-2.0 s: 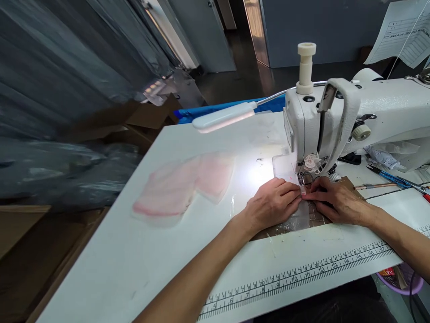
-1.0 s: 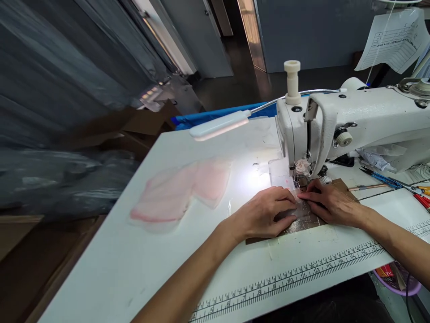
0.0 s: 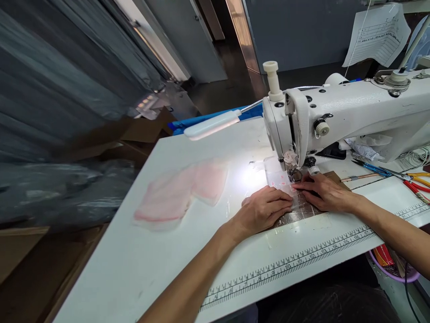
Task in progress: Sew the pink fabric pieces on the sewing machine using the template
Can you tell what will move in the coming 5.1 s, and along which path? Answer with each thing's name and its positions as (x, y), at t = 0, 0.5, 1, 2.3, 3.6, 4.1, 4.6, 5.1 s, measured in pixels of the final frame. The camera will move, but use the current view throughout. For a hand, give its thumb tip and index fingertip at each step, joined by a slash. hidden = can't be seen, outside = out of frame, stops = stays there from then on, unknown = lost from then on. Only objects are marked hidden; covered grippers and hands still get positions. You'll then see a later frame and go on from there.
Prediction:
sheer pink fabric piece: (289, 195) (286, 196) (282, 183) (273, 170) (241, 127) hidden hidden hidden
left hand: (291, 207)/(293, 208) (285, 216)/(293, 207) (287, 210)/(291, 198) (289, 204)/(287, 183) (253, 132)/(257, 133) (245, 162)/(239, 169) (247, 152)/(238, 145) (238, 145)/(235, 144)

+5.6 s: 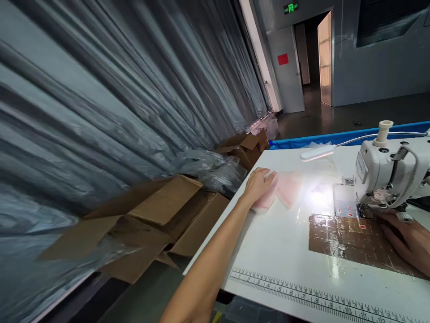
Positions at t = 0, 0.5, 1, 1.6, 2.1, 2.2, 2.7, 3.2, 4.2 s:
sheer pink fabric piece: (265, 194) (260, 193) (326, 231) (354, 232) (358, 224) (361, 228) (374, 234) (345, 235) (346, 229)
left hand: (274, 173)/(273, 172) (259, 183)/(260, 182) (320, 238)/(327, 235) (342, 215)/(347, 207) (344, 193)/(348, 197) (349, 209)/(355, 211) (366, 263)/(359, 235) (343, 221)/(344, 214) (342, 219)/(331, 203)
right hand: (382, 225)/(376, 226) (382, 225)/(373, 219) (359, 246)/(348, 259) (375, 261)/(370, 255) (385, 238)/(393, 231) (391, 244)/(396, 234) (392, 225)/(398, 225) (346, 225)/(342, 225) (372, 235)/(356, 225)

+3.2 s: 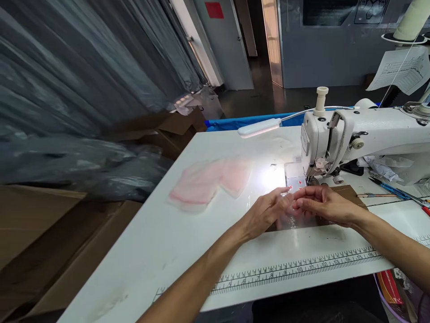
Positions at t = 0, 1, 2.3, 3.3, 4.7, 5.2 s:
sheer pink fabric piece: (294, 210) (296, 205) (301, 203) (302, 204) (304, 200) (304, 199)
left hand: (292, 198)/(294, 191) (291, 197)/(282, 183) (305, 190)/(305, 185) (304, 195)/(308, 186) (309, 208)/(307, 211) (311, 212)/(306, 213)
right hand: (295, 201)/(291, 202) (317, 204)/(305, 199) (317, 204)/(306, 200) (317, 203)/(307, 201) (319, 201)/(307, 196) (317, 200)/(307, 194)

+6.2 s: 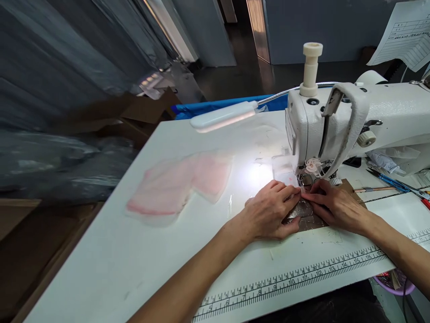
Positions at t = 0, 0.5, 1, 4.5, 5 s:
sheer pink fabric piece: (293, 187) (287, 178) (282, 171) hidden hidden
sheer pink fabric piece: hidden hidden hidden (281, 232) (303, 219)
left hand: (299, 217)/(301, 201) (297, 210)/(301, 193) (299, 207)/(295, 188) (271, 255)/(279, 254) (283, 220)/(282, 196)
right hand: (310, 203)/(298, 195) (312, 199)/(299, 192) (318, 177)/(320, 188) (309, 280)/(291, 250) (323, 224)/(314, 214)

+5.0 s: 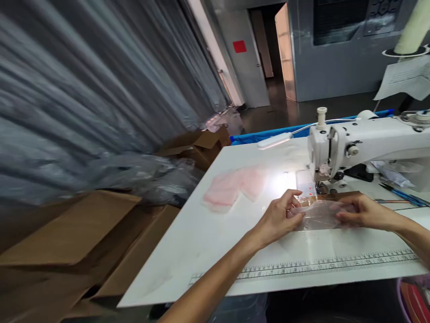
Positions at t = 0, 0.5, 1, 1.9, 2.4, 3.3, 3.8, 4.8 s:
sheer pink fabric piece: (318, 214) (317, 207) (311, 211) (308, 208) (309, 210) (312, 208) (311, 209) (314, 207)
left hand: (303, 213)/(303, 196) (304, 198)/(301, 188) (305, 212)/(303, 195) (307, 202)/(296, 191) (306, 202)/(295, 192) (315, 196)/(315, 190) (315, 200)/(317, 190) (316, 200)/(316, 204)
right hand: (333, 217)/(328, 215) (331, 201)/(333, 203) (325, 211)/(313, 208) (327, 207)/(316, 203) (331, 218)/(319, 218) (326, 207)/(316, 204) stops

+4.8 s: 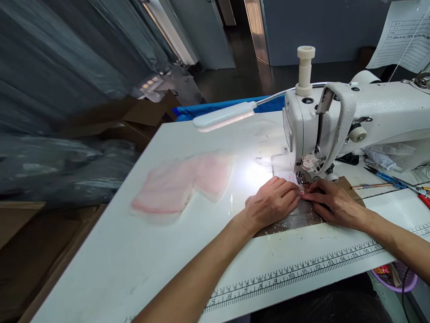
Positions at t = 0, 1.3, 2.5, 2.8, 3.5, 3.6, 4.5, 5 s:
sheer pink fabric piece: (296, 202) (295, 197) (298, 202) (298, 202) (295, 200) (296, 199) (290, 183) (283, 171)
left hand: (298, 194)/(298, 197) (297, 210)/(297, 209) (302, 209)/(301, 211) (301, 208)/(299, 212) (295, 219)/(302, 214) (295, 219)/(302, 213) (297, 211)/(301, 192) (296, 207)/(297, 186)
right hand: (313, 202)/(299, 198) (318, 191)/(305, 189) (312, 197)/(300, 189) (313, 197)/(300, 188) (313, 200)/(300, 197) (311, 199)/(299, 195) (309, 198)/(298, 191) (315, 190)/(311, 191)

